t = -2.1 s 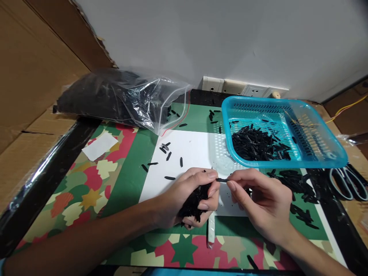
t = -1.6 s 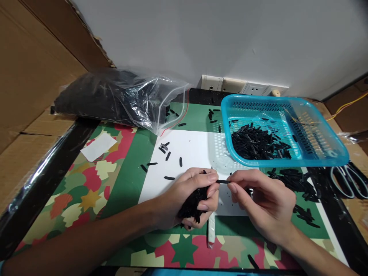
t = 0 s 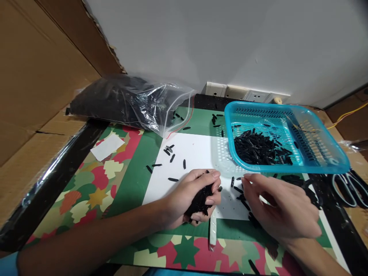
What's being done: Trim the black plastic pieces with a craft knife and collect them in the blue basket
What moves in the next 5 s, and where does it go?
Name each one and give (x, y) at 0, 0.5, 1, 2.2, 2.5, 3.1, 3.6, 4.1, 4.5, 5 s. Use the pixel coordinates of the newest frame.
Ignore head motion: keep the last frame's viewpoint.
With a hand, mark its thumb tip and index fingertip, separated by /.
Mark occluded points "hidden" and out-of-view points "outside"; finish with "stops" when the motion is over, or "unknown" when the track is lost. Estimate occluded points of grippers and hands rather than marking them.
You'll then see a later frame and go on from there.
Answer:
bunch of black plastic pieces: (199, 202) (197, 199) (197, 199) (199, 204) (198, 205) (197, 212) (198, 207) (197, 203) (197, 202) (198, 200)
small black plastic piece: (220, 189) (228, 183) (229, 184) hidden hidden hidden hidden hidden hidden hidden
small black plastic piece: hidden hidden hidden hidden (221, 195) (227, 190) (225, 188) (224, 185) stops
left hand: (219, 172)/(213, 190) (217, 168)/(211, 186) (217, 170)/(210, 187) (222, 173)/(215, 191) (221, 175)/(215, 192) (226, 182)/(217, 204) (224, 177)/(216, 197) (222, 174)/(214, 192) stops
right hand: (247, 179)/(244, 181) (234, 187)/(233, 188) (229, 184)/(231, 187) (224, 216)/(210, 215) (230, 197)/(225, 200) (237, 189)/(234, 191) (233, 192)/(232, 194) (231, 192)/(230, 188) stops

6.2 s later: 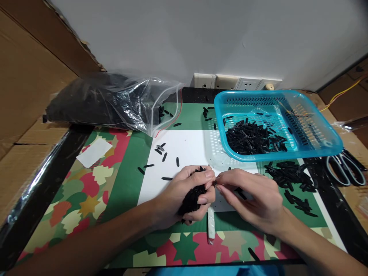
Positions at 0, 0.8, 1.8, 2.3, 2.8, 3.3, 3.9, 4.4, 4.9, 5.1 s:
bunch of black plastic pieces: (191, 199) (190, 200) (190, 200) (189, 201) (194, 222) (194, 215) (191, 210) (190, 208) stops
small black plastic piece: (214, 182) (215, 177) (217, 178) (233, 167) hidden hidden hidden hidden hidden hidden
left hand: (215, 170)/(206, 187) (213, 168)/(207, 185) (213, 170)/(208, 186) (214, 172)/(208, 188) (228, 206)/(219, 218) (223, 194)/(214, 208) (218, 185)/(212, 202) (217, 183)/(211, 199) (216, 181)/(208, 201) (216, 180)/(208, 202)
right hand: (223, 189)/(217, 190) (223, 183)/(217, 181) (225, 184)/(221, 180) (240, 170)/(237, 164) (225, 192)/(209, 192) (228, 182)/(228, 186) (228, 183)/(228, 185) (227, 183)/(227, 183) (229, 180)/(226, 183) (228, 180)/(227, 184)

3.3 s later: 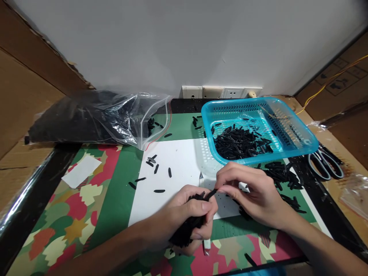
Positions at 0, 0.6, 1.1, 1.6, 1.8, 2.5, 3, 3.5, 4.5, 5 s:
bunch of black plastic pieces: (187, 228) (184, 223) (183, 221) (183, 220) (183, 220) (182, 219) (187, 231) (189, 239) (183, 222) (183, 224)
small black plastic piece: hidden hidden hidden hidden hidden hidden hidden (211, 201) (212, 191) (212, 192)
left hand: (215, 203)/(207, 218) (210, 194)/(205, 212) (209, 192)/(204, 209) (208, 190)/(201, 211) (208, 189)/(200, 212) (207, 188)/(200, 210) (220, 210)/(207, 224) (228, 218)/(210, 226) (211, 196)/(196, 209) (212, 197)/(199, 206)
right hand: (219, 190)/(218, 195) (219, 192)/(219, 193) (218, 191)/(217, 191) (220, 188)/(216, 191) (219, 188)/(218, 192) (221, 190)/(218, 191) (224, 185)/(213, 180) (216, 200)/(216, 204) (218, 195)/(217, 194) (225, 194)/(219, 198)

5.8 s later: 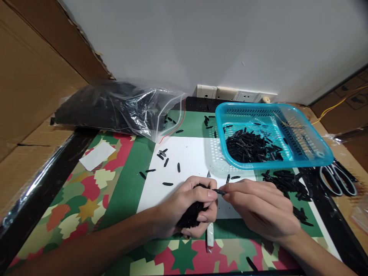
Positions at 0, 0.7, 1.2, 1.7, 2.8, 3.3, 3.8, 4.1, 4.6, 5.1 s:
bunch of black plastic pieces: (190, 215) (191, 215) (190, 212) (190, 213) (187, 220) (187, 222) (182, 215) (185, 210) (187, 210) (190, 215)
left hand: (220, 194)/(207, 202) (220, 193)/(208, 200) (213, 186)/(205, 204) (216, 189)/(205, 203) (217, 226)/(200, 220) (217, 226)/(200, 220) (207, 203)/(193, 208) (211, 185)/(199, 202) (212, 190)/(200, 203) (217, 190)/(205, 209)
right hand: (235, 196)/(223, 203) (229, 194)/(224, 196) (229, 193)/(223, 196) (229, 193)/(223, 194) (217, 205)/(209, 206) (216, 205)/(208, 203) (230, 187)/(227, 189) (233, 187)/(231, 190) (227, 188)/(224, 192) (225, 189)/(223, 192)

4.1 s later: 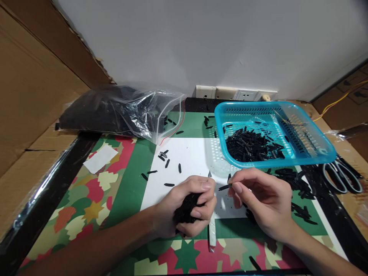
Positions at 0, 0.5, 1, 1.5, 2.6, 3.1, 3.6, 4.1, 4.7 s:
bunch of black plastic pieces: (186, 210) (188, 210) (191, 215) (190, 216) (188, 222) (184, 216) (186, 220) (187, 227) (184, 219)
small black plastic piece: (225, 187) (219, 188) (221, 188) (222, 191) (223, 204) (218, 195) (221, 199) (223, 209) (219, 200)
left hand: (211, 185)/(200, 202) (212, 190)/(201, 203) (218, 190)/(206, 209) (219, 192)/(203, 212) (220, 209)/(199, 217) (212, 197)/(195, 209) (217, 201)/(198, 214) (220, 214)/(198, 222) (213, 201)/(194, 211)
right hand: (234, 186)/(231, 190) (227, 188)/(225, 191) (225, 188)/(223, 191) (233, 195)/(225, 197) (232, 198)/(226, 212) (231, 196)/(228, 199) (232, 198)/(226, 204) (232, 200)/(224, 213) (231, 198)/(228, 204)

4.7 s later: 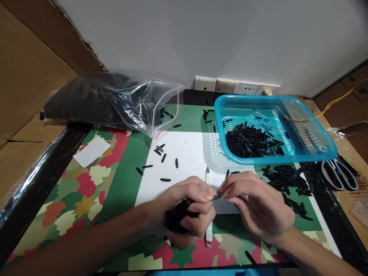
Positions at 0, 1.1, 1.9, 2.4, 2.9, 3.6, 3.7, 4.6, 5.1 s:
bunch of black plastic pieces: (179, 217) (182, 220) (179, 217) (178, 223) (180, 229) (179, 217) (178, 217) (183, 219) (182, 218)
small black plastic piece: (217, 197) (220, 202) (218, 194) (217, 203) (219, 209) (218, 199) (218, 198) (220, 196) (219, 193)
left hand: (210, 198)/(189, 209) (216, 202)/(195, 214) (212, 198)/(191, 209) (213, 205)/(189, 215) (217, 217)/(189, 221) (211, 200)/(189, 210) (210, 200)/(189, 210) (217, 201)/(195, 211) (215, 198)/(193, 212)
right hand: (229, 195)/(225, 202) (225, 200)/(224, 207) (223, 197)/(223, 201) (231, 204)/(220, 208) (223, 211)/(223, 217) (227, 199)/(227, 203) (227, 198)/(227, 202) (221, 201)/(225, 217) (221, 200)/(217, 213)

